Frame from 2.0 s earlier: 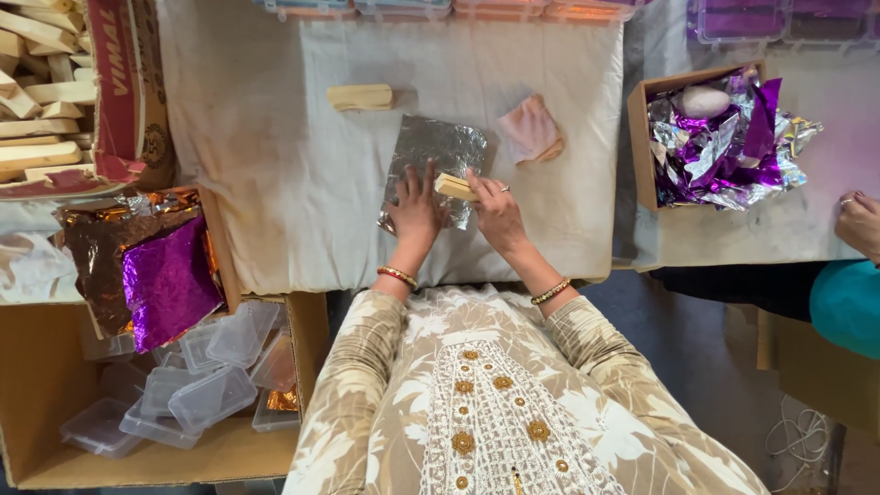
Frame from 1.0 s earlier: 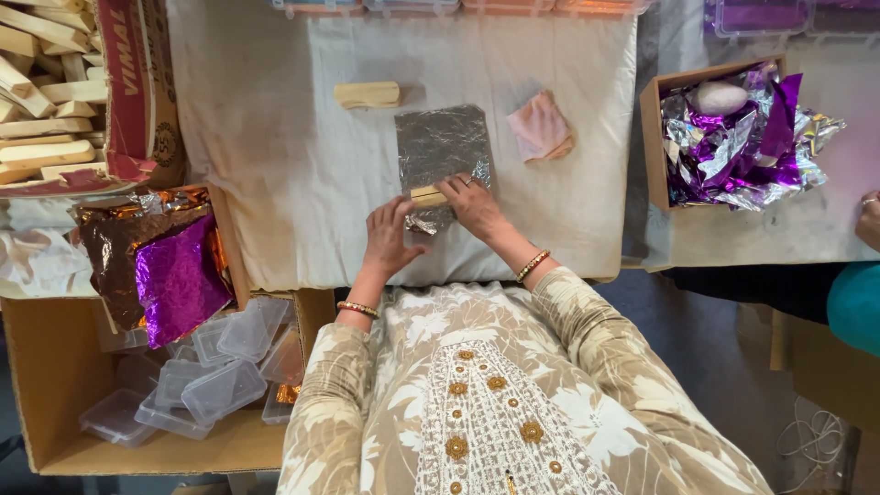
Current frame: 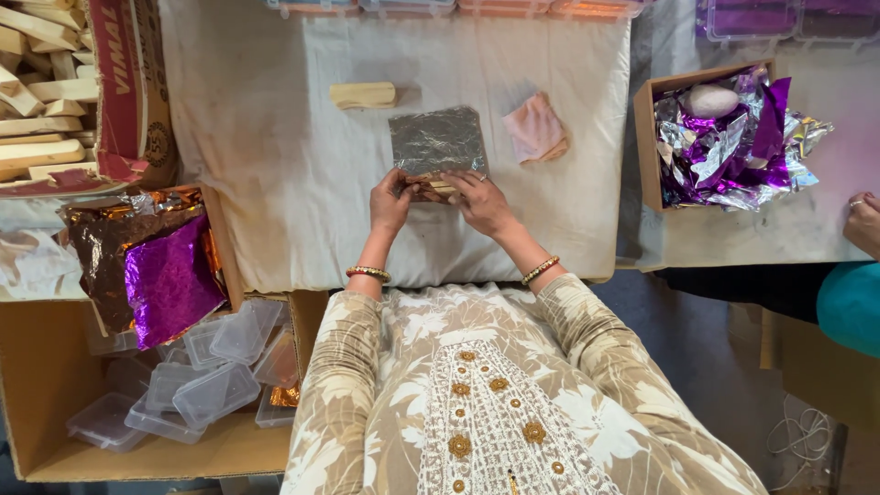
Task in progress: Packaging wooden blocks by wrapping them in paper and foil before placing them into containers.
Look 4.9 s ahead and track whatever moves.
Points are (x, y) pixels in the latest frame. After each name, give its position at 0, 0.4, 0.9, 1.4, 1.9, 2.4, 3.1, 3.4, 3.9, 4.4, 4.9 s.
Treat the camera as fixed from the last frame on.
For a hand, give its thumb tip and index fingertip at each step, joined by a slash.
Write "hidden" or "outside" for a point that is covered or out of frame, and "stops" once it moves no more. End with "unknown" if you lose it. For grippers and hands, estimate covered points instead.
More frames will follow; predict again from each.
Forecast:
left hand: (417, 185)/(409, 180) (416, 186)/(409, 181) (415, 183)/(409, 181) (414, 182)/(409, 172) (425, 201)/(428, 182) (421, 200)/(421, 175) (424, 193)/(422, 173) (425, 197)/(421, 176) (420, 176)/(418, 166) (416, 169)/(418, 160) (415, 166)/(409, 126)
right hand: (454, 198)/(441, 175) (447, 202)/(449, 185) (446, 204)/(449, 188) (443, 203)/(433, 189) (446, 198)/(435, 181) (443, 194)/(432, 176) (450, 194)/(444, 170) (450, 193)/(443, 171) (445, 173)/(447, 153) (449, 174)/(438, 159) (446, 175)/(432, 152)

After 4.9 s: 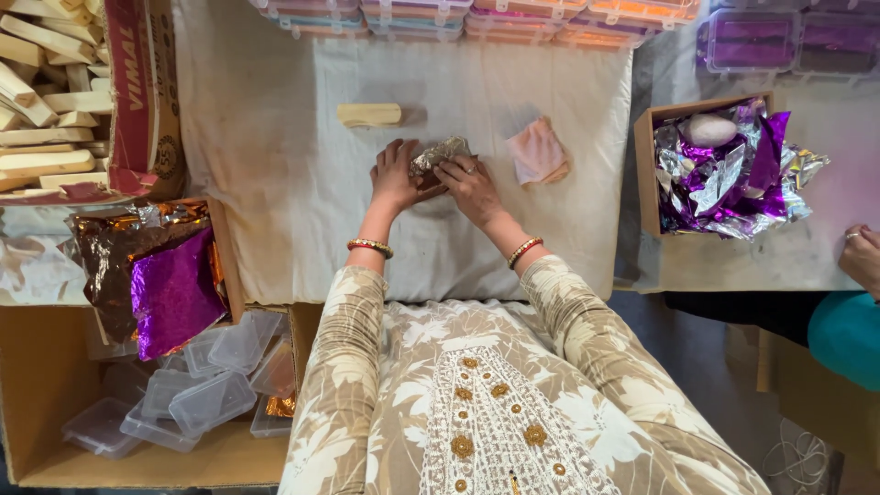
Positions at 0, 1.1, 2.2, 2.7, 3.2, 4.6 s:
brown and silver foil wrapper: (437, 165) (446, 176) (460, 99) (450, 69) (450, 69) (455, 81)
left hand: (418, 180)/(414, 142) (422, 192)/(429, 172) (421, 222)/(393, 170) (422, 222)/(394, 169) (423, 223)/(395, 170) (357, 281)/(330, 257)
right hand: (448, 189)/(435, 166) (445, 188)/(441, 170) (483, 113)/(481, 91) (474, 81)/(470, 62) (471, 75)/(468, 56) (548, 261)/(565, 239)

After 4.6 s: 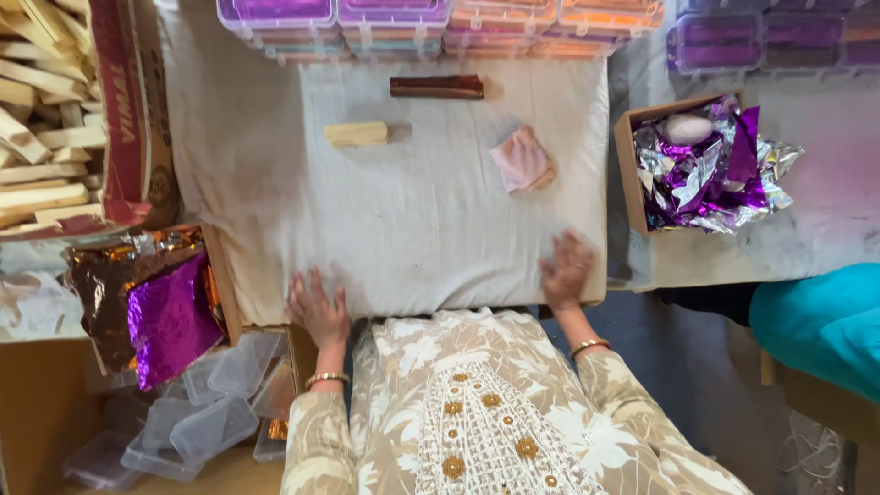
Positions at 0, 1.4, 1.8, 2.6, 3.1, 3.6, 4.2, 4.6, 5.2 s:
purple foil sheet: (173, 320) (173, 320) (173, 320) (173, 320) (173, 320) (188, 308) hidden hidden hidden
brown foil sheet: (110, 300) (110, 300) (110, 300) (110, 300) (155, 305) (191, 310) (225, 293) (225, 307) hidden
yellow and silver foil sheet: hidden hidden hidden hidden hidden hidden (277, 323) (258, 332) (240, 331)
left hand: (350, 287)/(323, 265) (327, 285)/(291, 260) (325, 261)/(328, 241) (348, 147)/(354, 129) (137, 262)/(131, 266) (221, 303)/(210, 311) (233, 306)/(234, 306) (233, 316)/(231, 311) (176, 323)/(152, 322)
right hand: (538, 258)/(553, 234) (477, 243)/(478, 217) (410, 262)/(398, 235) (416, 245)/(402, 221) (407, 245)/(396, 223) (367, 244)/(352, 233) (276, 314)/(250, 296) (231, 296)/(218, 271) (264, 318)/(230, 326)

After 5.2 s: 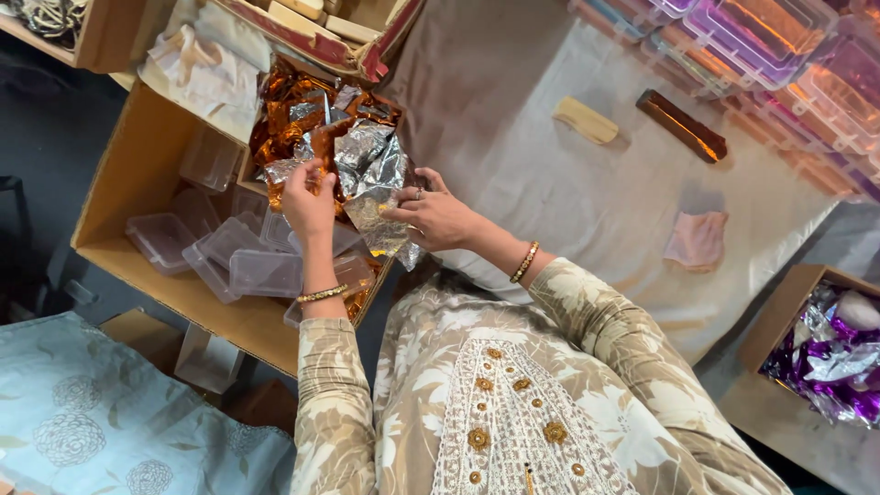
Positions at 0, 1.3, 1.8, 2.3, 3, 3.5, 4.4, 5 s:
pale wooden block: (586, 120) (586, 120) (586, 120) (586, 120) (586, 120) (586, 120) (596, 157) (605, 238)
orange and silver foil wrapper: hidden (386, 167) (389, 177) (493, 157) (586, 221) (600, 223) (603, 228) (623, 222)
yellow and silver foil sheet: (382, 223) (416, 217) stops
left hand: (330, 174)/(315, 160) (386, 191)/(384, 190) (373, 181)/(374, 168) (394, 181)/(376, 161) (539, 247)/(564, 233) (551, 227)/(574, 196) (578, 166)/(592, 147) (578, 238)/(613, 220)
right hand: (411, 227)/(381, 214) (383, 169)/(400, 164) (397, 180)/(408, 191) (551, 199)/(549, 214) (645, 237)/(654, 235) (556, 264)/(586, 231) (585, 272)/(606, 233) (605, 262)/(634, 236)

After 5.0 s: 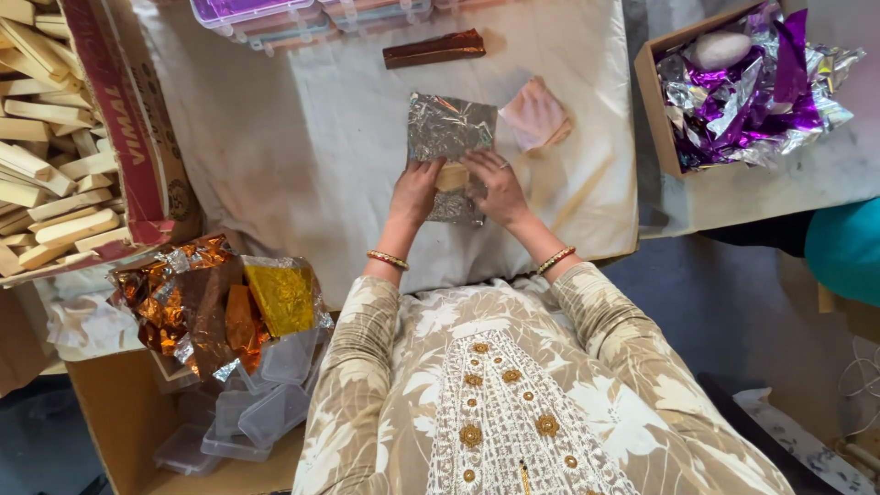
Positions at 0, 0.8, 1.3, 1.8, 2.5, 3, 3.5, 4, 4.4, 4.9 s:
pale wooden block: (448, 176) (425, 187) (448, 181) (439, 185) stops
orange and silver foil wrapper: (451, 151) (450, 161) (447, 157) (447, 158) (448, 159) (448, 160) (448, 162) (447, 162) (447, 160) (436, 168)
left hand: (438, 191)/(444, 157) (450, 190)/(411, 180) (433, 196)/(443, 171) (418, 204)/(416, 165) (414, 195)/(405, 163) (403, 210)/(383, 183) (402, 212)/(387, 187) (406, 213)/(389, 188) (407, 214)/(389, 188) (412, 229)/(394, 202)
right hand: (470, 192)/(464, 156) (455, 223)/(450, 187) (476, 201)/(473, 179) (459, 198)/(450, 173) (463, 197)/(459, 173) (464, 195)/(459, 169) (465, 195)/(458, 171) (466, 193)/(459, 169) (458, 213)/(463, 180) (471, 215)/(472, 212)

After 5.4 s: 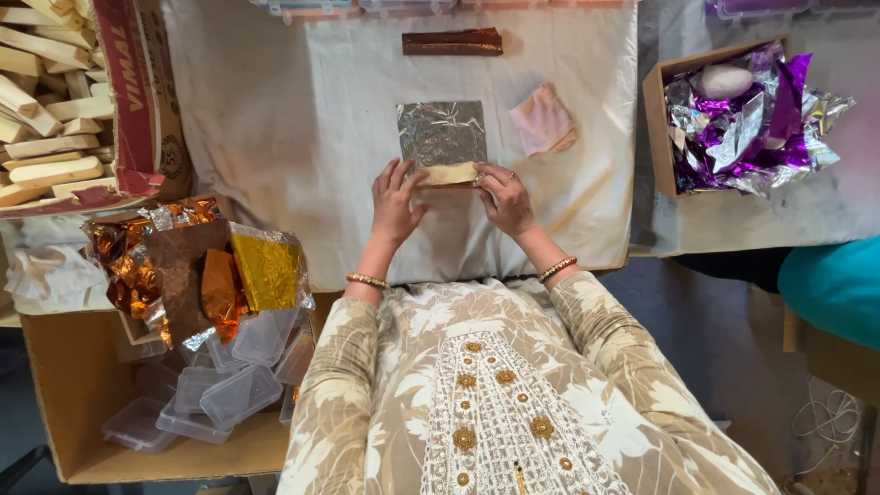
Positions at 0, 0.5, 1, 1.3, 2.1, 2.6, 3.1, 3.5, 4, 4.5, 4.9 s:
orange and silver foil wrapper: (443, 146) (443, 141) (440, 144) (442, 143) (445, 145) (446, 148) (449, 148) (453, 147) (458, 149) (457, 159) (465, 159)
left hand: (427, 208)/(425, 175) (424, 171)/(422, 168) (425, 185)/(437, 171) (436, 193)/(447, 175) (427, 187)/(445, 166) (381, 176)/(388, 154) (414, 154)/(412, 132) (447, 184)/(445, 155) (443, 140)/(438, 108) (454, 149)/(451, 139) (448, 156)/(456, 144)
right hand: (476, 190)/(477, 186) (474, 166)/(477, 163) (473, 164)/(476, 161) (470, 165)/(477, 153) (464, 189)/(458, 163) (469, 180)/(461, 153) (468, 181)/(464, 150) (472, 181)/(462, 149) (475, 180)/(470, 155) stops

